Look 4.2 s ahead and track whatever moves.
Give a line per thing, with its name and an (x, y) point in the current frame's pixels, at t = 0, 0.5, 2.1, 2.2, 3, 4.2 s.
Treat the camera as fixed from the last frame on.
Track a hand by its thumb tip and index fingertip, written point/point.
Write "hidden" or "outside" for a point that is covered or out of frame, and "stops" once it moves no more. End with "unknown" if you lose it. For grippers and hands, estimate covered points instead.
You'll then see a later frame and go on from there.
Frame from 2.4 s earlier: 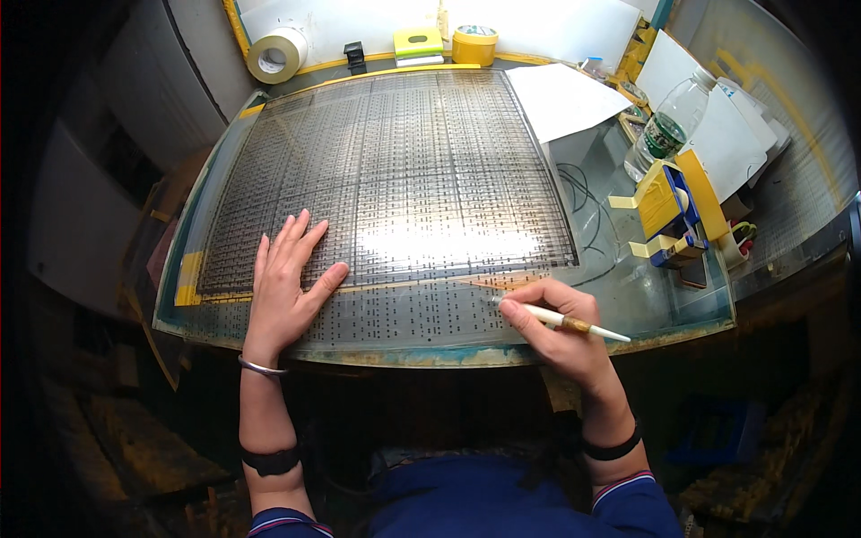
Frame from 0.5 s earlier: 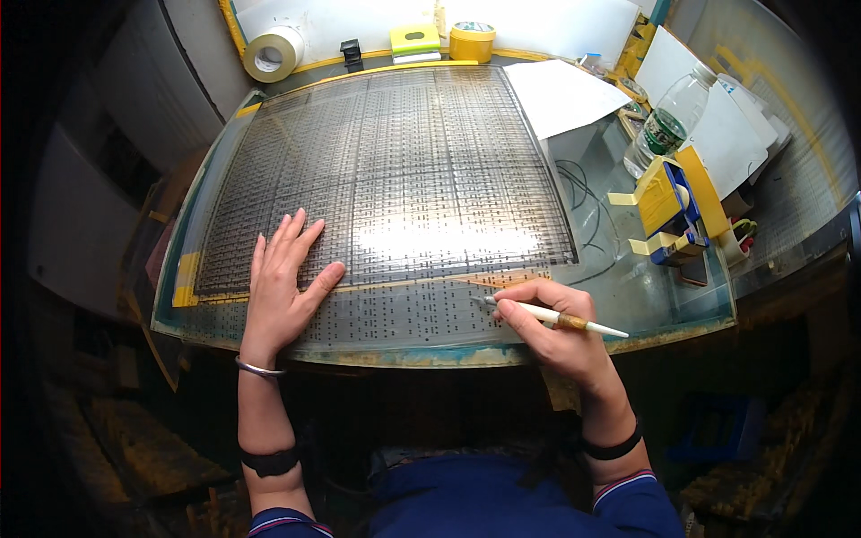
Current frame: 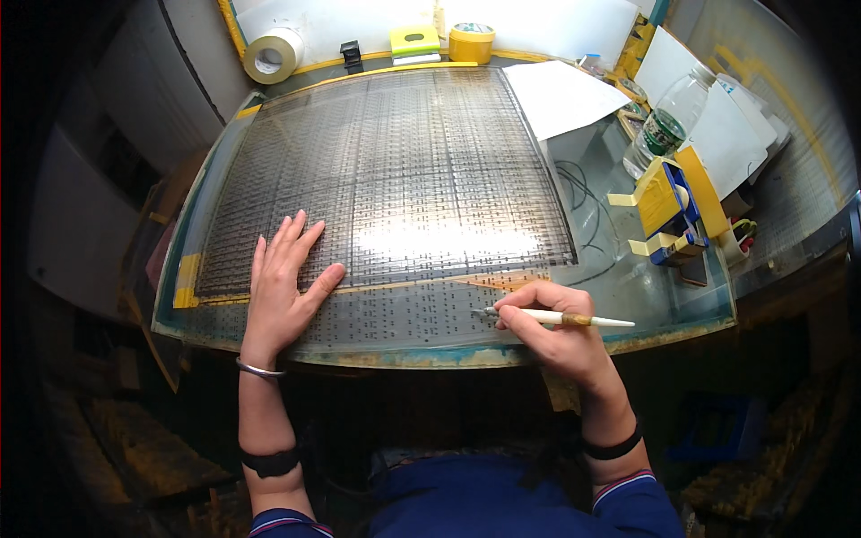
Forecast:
transparent film sheet with black printed pattern: (381, 202) (381, 221) stops
right hand: (503, 310)/(501, 306) (499, 320)/(495, 314) (494, 327)/(495, 322) (494, 327)/(495, 322) (493, 326)/(493, 322) (496, 314)/(497, 307)

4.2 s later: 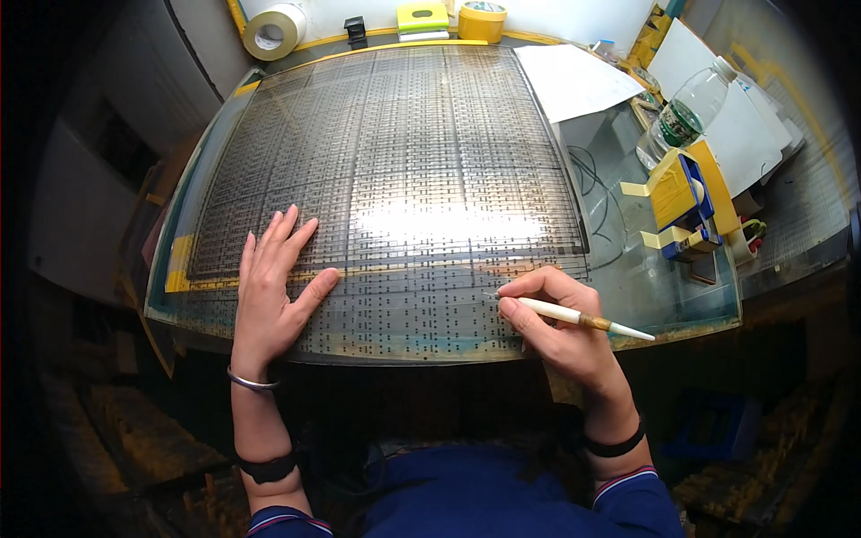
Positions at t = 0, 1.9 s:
white pen-shaped craft knife: (573, 316) (557, 360)
right hand: (502, 304)/(503, 296) (508, 323)/(501, 325)

